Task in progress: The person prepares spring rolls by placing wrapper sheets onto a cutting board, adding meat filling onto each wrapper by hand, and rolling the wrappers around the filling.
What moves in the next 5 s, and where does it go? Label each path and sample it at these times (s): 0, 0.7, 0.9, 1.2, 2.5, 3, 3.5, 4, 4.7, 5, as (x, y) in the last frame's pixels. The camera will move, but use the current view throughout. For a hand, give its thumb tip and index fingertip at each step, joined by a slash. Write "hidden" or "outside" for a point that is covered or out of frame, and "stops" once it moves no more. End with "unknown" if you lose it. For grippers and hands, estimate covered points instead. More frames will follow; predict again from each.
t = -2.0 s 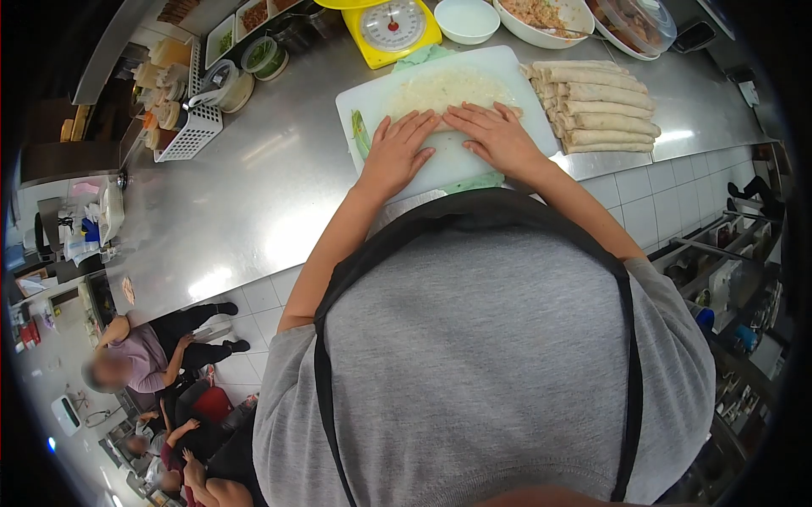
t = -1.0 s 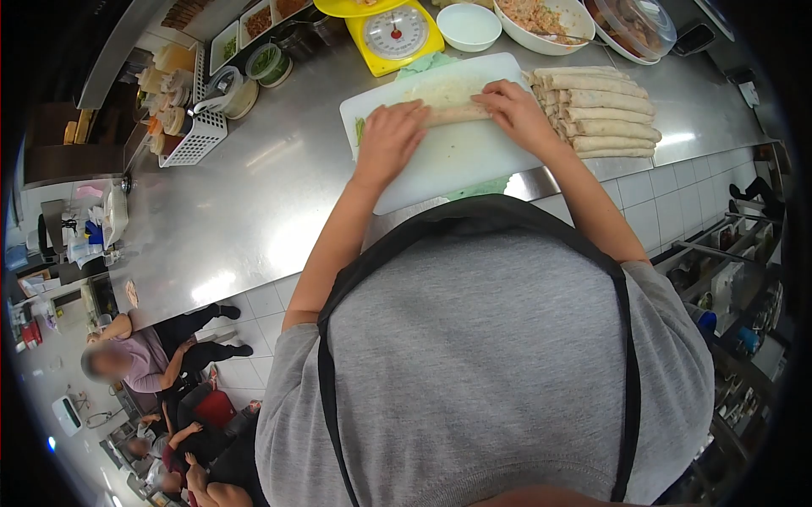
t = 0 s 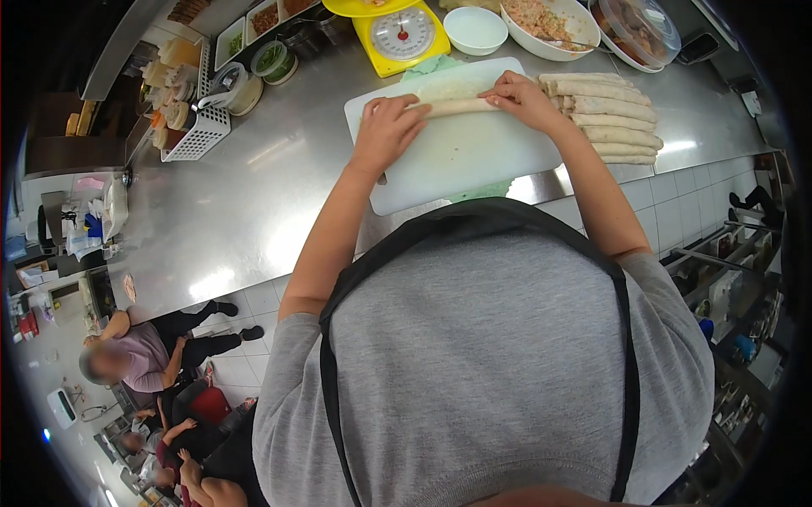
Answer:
spring roll: (448, 108) (439, 104) (436, 101) (441, 98) (444, 81) (445, 91) (450, 127) (447, 110) (452, 130) (450, 135)
left hand: (421, 121)/(425, 105) (409, 116)/(411, 101) (403, 106)/(406, 98) (422, 108)/(426, 91) (427, 85)/(430, 72) (433, 102)/(434, 85) (459, 159)/(438, 113) (459, 135)/(433, 86) (435, 150)/(438, 107) (455, 163)/(436, 114)
right hand: (491, 99)/(481, 93) (482, 104)/(468, 91) (480, 98)/(466, 87) (476, 94)/(466, 87) (458, 90)/(450, 71) (461, 95)/(455, 81) (465, 153)/(461, 113) (454, 124)/(451, 81) (484, 139)/(467, 110) (465, 153)/(457, 111)

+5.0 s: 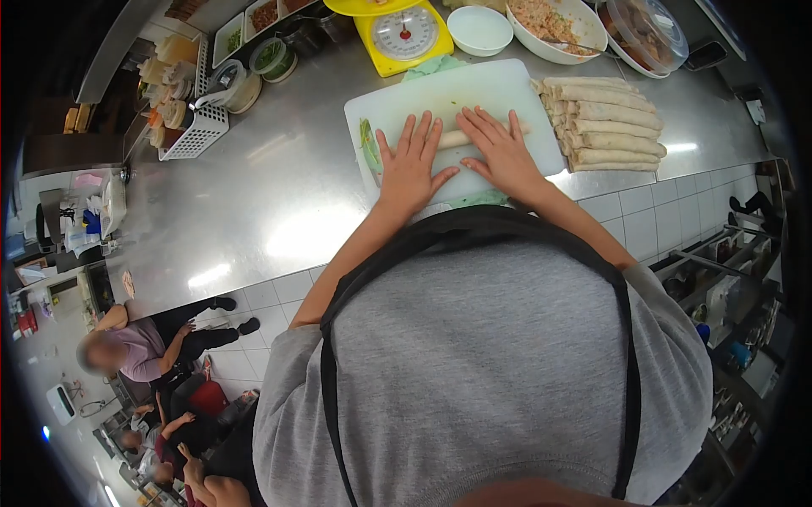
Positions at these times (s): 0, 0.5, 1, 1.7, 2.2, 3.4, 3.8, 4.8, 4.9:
spring roll: (452, 138) (451, 123) (478, 99) (494, 118) (493, 120) (492, 83) (503, 64) (475, 121) (480, 123)
left hand: (456, 167)/(438, 117) (485, 141)/(476, 87) (518, 108)/(507, 96) (528, 125)/(518, 110) (536, 126)/(518, 117) (552, 76)/(516, 85) (459, 96)/(449, 83) (515, 128)/(496, 120) (521, 128)/(501, 122)
right hand: (466, 157)/(460, 114) (502, 118)/(487, 97) (512, 143)/(517, 94) (495, 172)/(505, 117) (519, 146)/(519, 113) (507, 139)/(492, 168) (568, 24)/(529, 8) (491, 181)/(503, 112) (489, 187)/(495, 122)

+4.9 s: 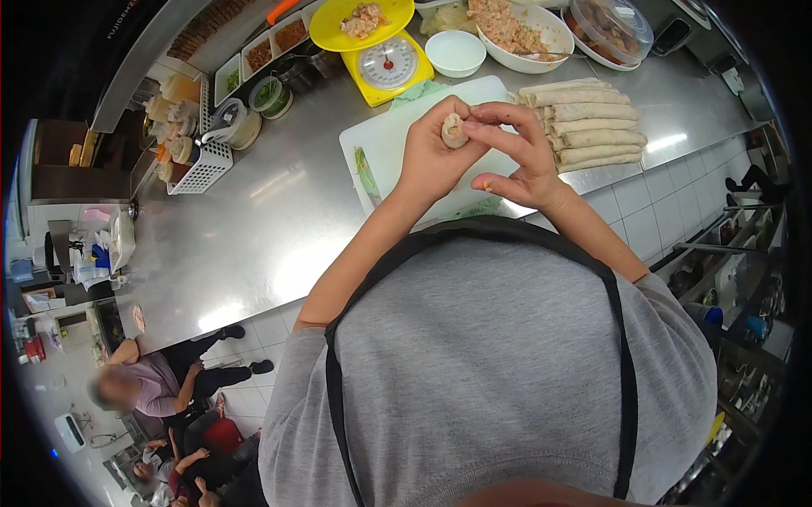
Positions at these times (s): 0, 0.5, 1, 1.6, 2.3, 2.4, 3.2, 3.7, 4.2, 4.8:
spring roll: (454, 132) (464, 131) (463, 130) (456, 128) (453, 131) (454, 131) (447, 157) (454, 128) (444, 147) (434, 141)
left hand: (492, 132)/(474, 128) (502, 130)/(483, 127) (501, 123)/(486, 120) (495, 127)/(475, 123) (495, 129)/(473, 124) (492, 127)/(470, 122) (429, 167)/(400, 136) (442, 140)/(441, 118) (452, 179)/(435, 135) (418, 155)/(430, 116)
right hand: (469, 187)/(465, 127) (467, 167)/(464, 124) (468, 151)/(467, 122) (482, 146)/(465, 124) (469, 163)/(469, 132) (469, 163)/(470, 130) (480, 177)/(473, 124) (466, 138)/(459, 109) (456, 176)/(451, 129) (468, 145)/(457, 128)

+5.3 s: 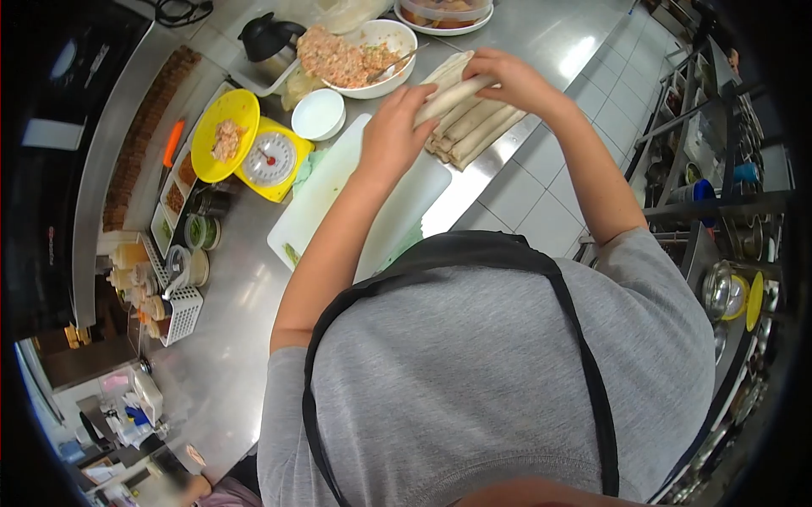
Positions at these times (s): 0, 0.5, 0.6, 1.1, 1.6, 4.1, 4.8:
spring roll: (452, 96) (484, 93) (462, 97) stops
left hand: (433, 122)/(432, 86) (457, 126)/(459, 94) (453, 128)/(452, 92) (316, 228)/(298, 213) (317, 226)/(305, 213) unknown
right hand: (479, 96)/(467, 78) (516, 86)/(513, 56) (512, 69)/(506, 39) outside (349, 4)/(346, 1) unknown

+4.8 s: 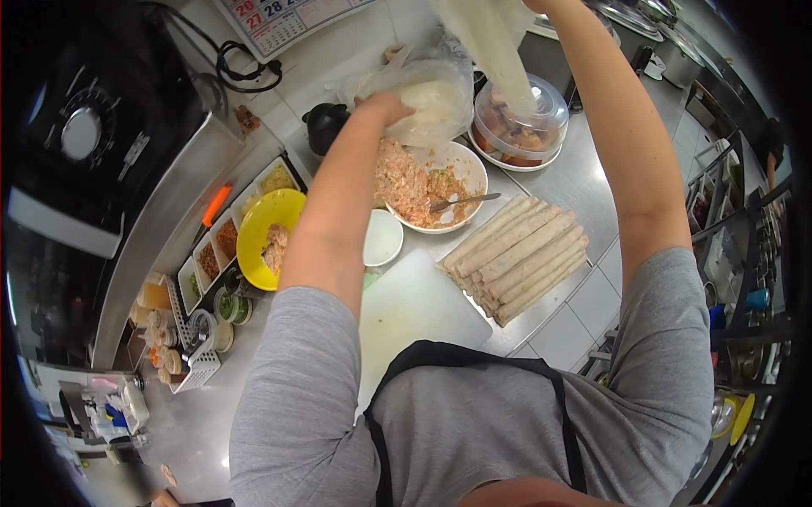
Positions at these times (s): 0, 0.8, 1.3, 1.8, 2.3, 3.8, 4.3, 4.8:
round wrapper sheet: (490, 35) (377, 368) (382, 360) (384, 363) (364, 371) (399, 337) stops
portion of meat filling: (275, 248) (275, 248) (275, 248) (275, 248) (275, 248) (282, 259) (395, 344) (395, 344)
metal spoon: (464, 200) (464, 200) (464, 200) (464, 200) (464, 200) (464, 200) (456, 178) (447, 158)
left hand: (412, 108)/(397, 93) (338, 346)/(328, 329) (336, 342)/(323, 319) (378, 349)/(361, 317) (317, 360)/(324, 346) (342, 335)/(332, 326) (337, 334)/(318, 324) (419, 244)/(413, 231)
right hand: outside (347, 299)/(355, 288) (389, 299)/(388, 291) (391, 322)/(396, 310) (401, 333)/(398, 316) (285, 285)/(277, 268) (408, 250)/(406, 242) (467, 150)/(464, 149)

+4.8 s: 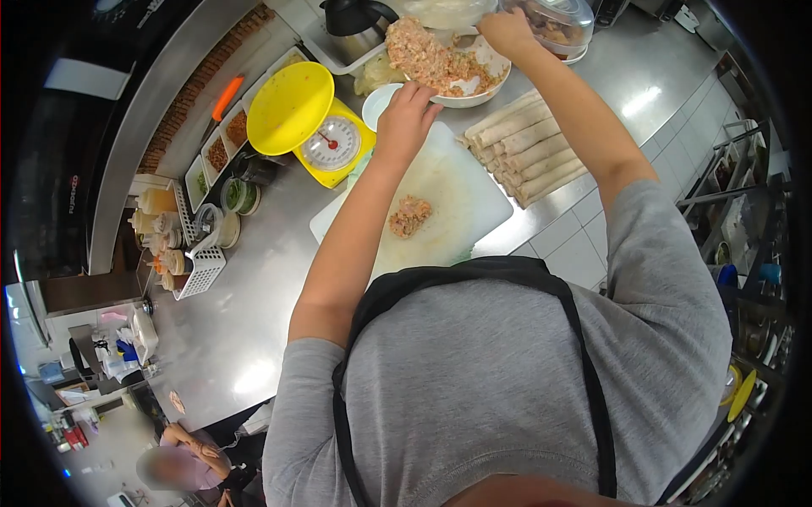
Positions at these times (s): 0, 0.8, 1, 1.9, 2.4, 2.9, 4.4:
metal spoon: (469, 38) (477, 70) (478, 62) (335, 38) (467, 83) (471, 73) (483, 66)
right hand: (490, 36)/(487, 35) (486, 72)/(478, 74) (486, 54)/(480, 55) (378, 28)/(376, 24) (489, 68)/(490, 67) (488, 62)/(487, 61) (491, 52)/(488, 52)

